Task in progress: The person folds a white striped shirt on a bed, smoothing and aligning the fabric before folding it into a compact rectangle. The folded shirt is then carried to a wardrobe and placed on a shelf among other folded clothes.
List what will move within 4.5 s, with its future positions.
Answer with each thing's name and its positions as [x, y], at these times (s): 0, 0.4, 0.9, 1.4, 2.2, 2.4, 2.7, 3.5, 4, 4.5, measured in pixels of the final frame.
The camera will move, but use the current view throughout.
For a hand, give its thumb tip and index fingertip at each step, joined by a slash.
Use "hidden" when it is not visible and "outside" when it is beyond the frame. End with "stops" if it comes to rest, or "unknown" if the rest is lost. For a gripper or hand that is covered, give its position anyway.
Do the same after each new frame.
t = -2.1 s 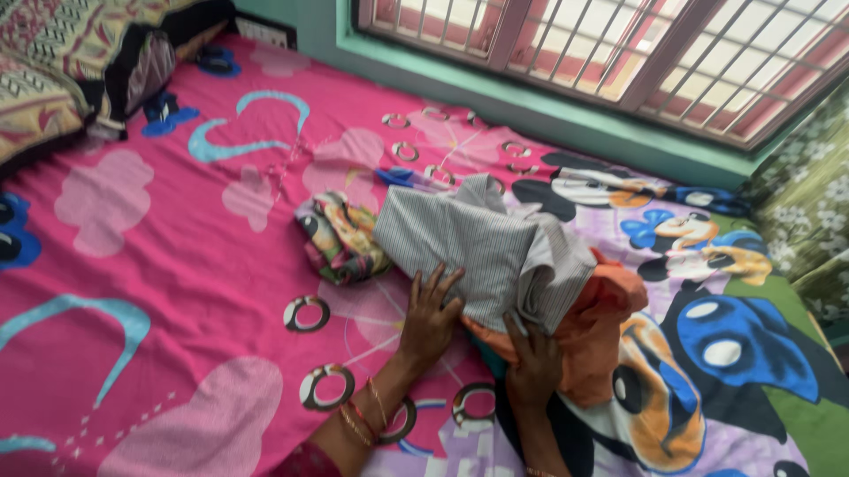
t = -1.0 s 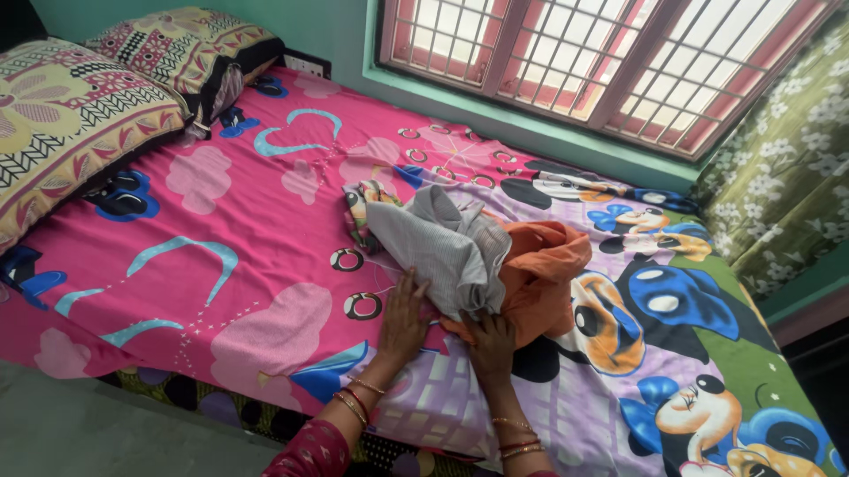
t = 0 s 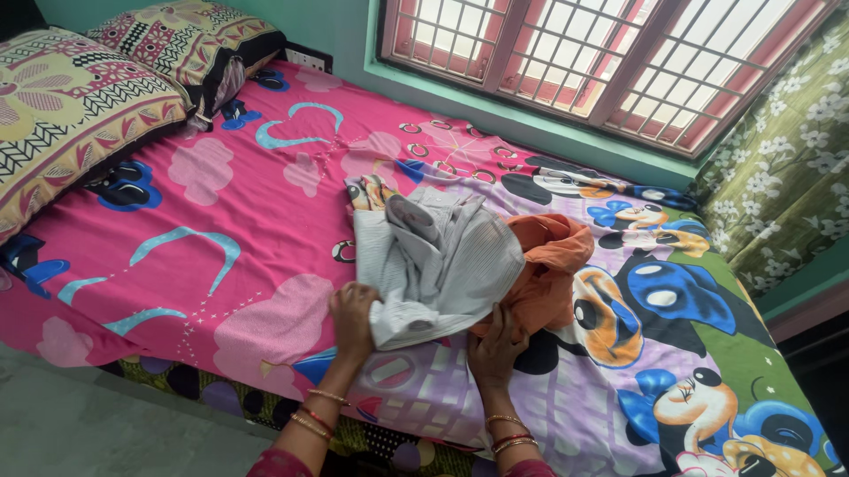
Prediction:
white striped shirt: [435, 269] [409, 272] [396, 269] [396, 265] [396, 266] [394, 268] [392, 278] [422, 310] [435, 318] [435, 319]
orange garment: [547, 268] [537, 266] [542, 251] [542, 246] stops
left hand: [376, 306]/[379, 297] [360, 316]/[336, 295] [347, 309]/[328, 295] [353, 308]/[332, 293] [341, 307]/[332, 296] [333, 302]/[322, 284] [337, 302]/[319, 281] [345, 310]/[351, 291] [388, 333]/[370, 304] [383, 323]/[361, 291]
right hand: [472, 328]/[496, 306] [465, 331]/[473, 307] [491, 276]/[489, 250] [481, 287]/[493, 249] [362, 284]/[387, 257] [396, 299]/[381, 269] [396, 310]/[400, 299] [515, 377]/[520, 368] [513, 394]/[545, 385] [536, 418]/[500, 397]

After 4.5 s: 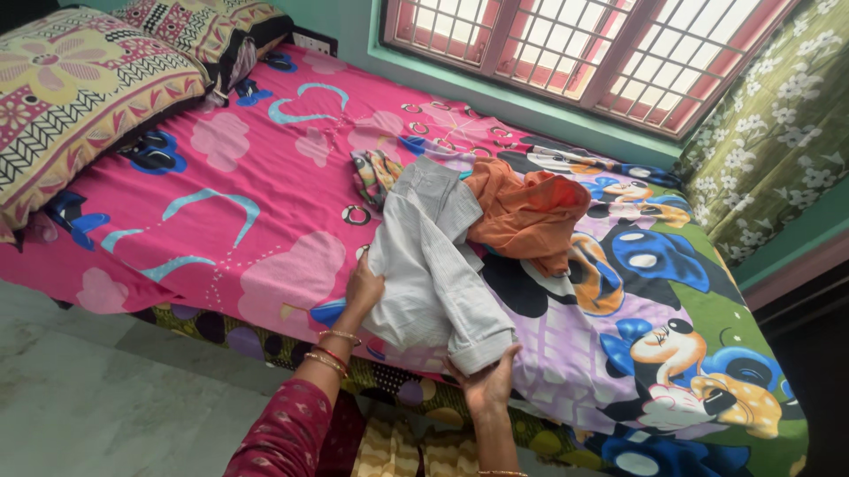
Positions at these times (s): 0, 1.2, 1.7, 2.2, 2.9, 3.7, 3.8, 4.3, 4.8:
white striped shirt: [431, 269] [453, 285] [443, 253] [429, 213] [428, 277] [443, 294] stops
left hand: [383, 276]/[363, 247] [421, 233]/[406, 236] [396, 184]/[391, 180] [361, 165]/[352, 151] [318, 254]/[306, 242] [312, 256]/[293, 255] [307, 248]/[296, 249] [335, 208]/[321, 202] [342, 220]/[332, 209]
right hand: [519, 348]/[488, 336] [535, 336]/[551, 323] [524, 289]/[540, 275] [514, 252]/[534, 236] [553, 333]/[550, 322] [617, 356]/[639, 342] [605, 349]/[637, 321] [572, 332]/[587, 319] [570, 332]/[584, 321]

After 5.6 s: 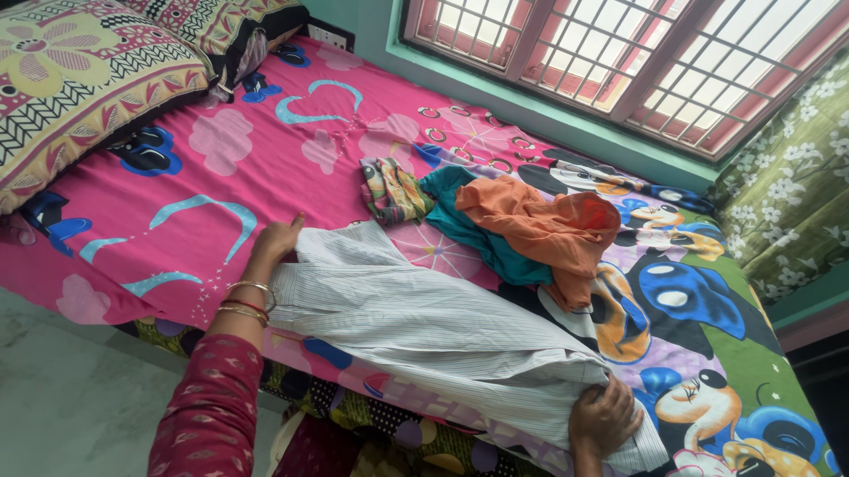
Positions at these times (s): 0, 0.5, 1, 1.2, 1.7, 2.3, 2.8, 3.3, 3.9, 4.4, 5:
left hand: [307, 214]/[294, 233] [331, 237]/[328, 237] [321, 212]/[291, 233] [307, 208]/[311, 231] [314, 218]/[302, 212] [298, 236]/[278, 242] [309, 302]/[262, 249] [301, 293]/[260, 239] [336, 193]/[330, 188] [401, 258]/[362, 223] [518, 407]/[519, 361]
right hand: [596, 385]/[612, 374] [596, 385]/[612, 374] [596, 385]/[612, 374] [597, 385]/[612, 378] [594, 383]/[607, 377] [596, 378]/[607, 372] [592, 376]/[609, 368] [595, 377]/[611, 366] [595, 380]/[612, 370] [599, 382]/[615, 371] [544, 350]/[567, 319]

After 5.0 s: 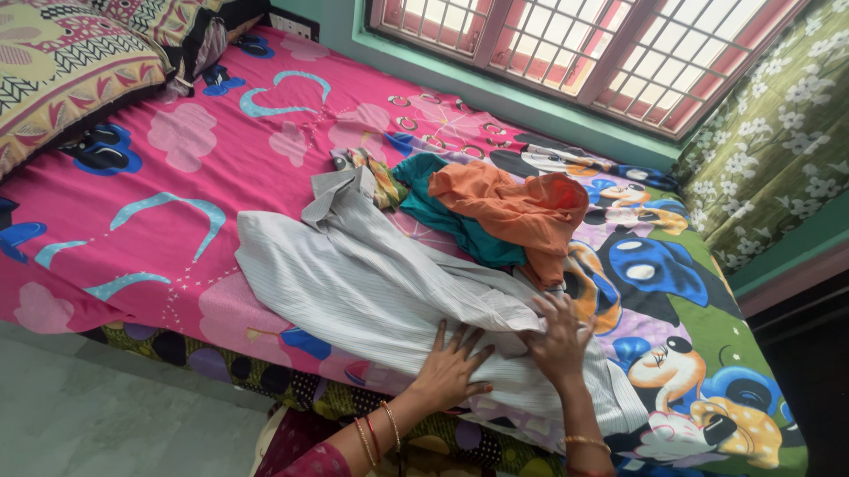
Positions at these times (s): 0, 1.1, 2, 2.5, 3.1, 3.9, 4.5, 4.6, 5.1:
left hand: [493, 389]/[493, 345] [496, 381]/[499, 342] [292, 281]/[272, 257] [281, 276]/[271, 260] [211, 287]/[202, 268] [272, 237]/[258, 226] [351, 220]/[340, 197] [341, 214]/[338, 207] [254, 209]/[249, 207]
right hand: [517, 333]/[538, 301] [536, 278]/[546, 273] [535, 334]/[545, 313] stops

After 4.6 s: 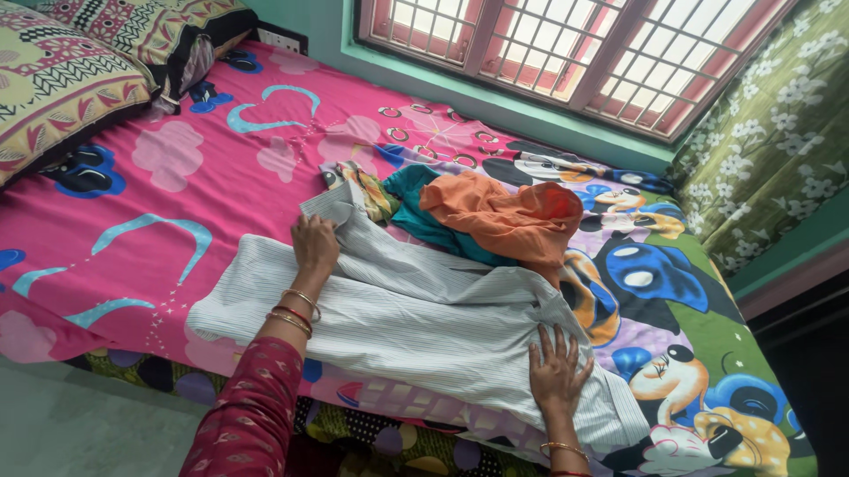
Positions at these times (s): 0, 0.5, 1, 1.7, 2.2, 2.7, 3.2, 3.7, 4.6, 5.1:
left hand: [333, 228]/[329, 222] [241, 228]/[236, 226] [211, 263]/[228, 274] [233, 292]/[238, 269] [236, 296]/[232, 266] [212, 309]/[224, 281] [255, 267]/[270, 258] [357, 234]/[381, 221] [343, 190]/[340, 183] [311, 240]/[307, 223]
right hand: [532, 347]/[543, 327] [530, 347]/[542, 326] [532, 346]/[544, 326] [537, 300]/[555, 269] [557, 351]/[556, 345] [553, 360]/[552, 355] [550, 324]/[551, 312] [555, 321]/[557, 311] [567, 323]/[569, 318] [569, 325]/[573, 320]

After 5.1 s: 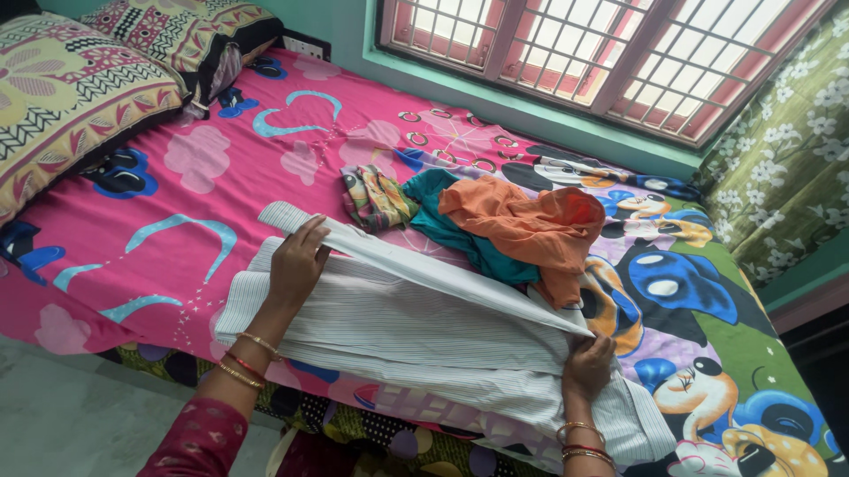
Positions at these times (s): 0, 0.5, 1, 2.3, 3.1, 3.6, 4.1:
left hand: [329, 246]/[326, 230] [316, 291]/[309, 271] [313, 327]/[302, 306] [295, 265]/[315, 238] [268, 292]/[279, 289] [258, 303]/[273, 292] [257, 302]/[276, 292]
right hand: [590, 336]/[595, 331] [592, 338]/[596, 341] [588, 341]/[594, 343] [574, 359]/[572, 357] [572, 360]/[571, 358] [574, 360]/[572, 357] [594, 384]/[585, 365]

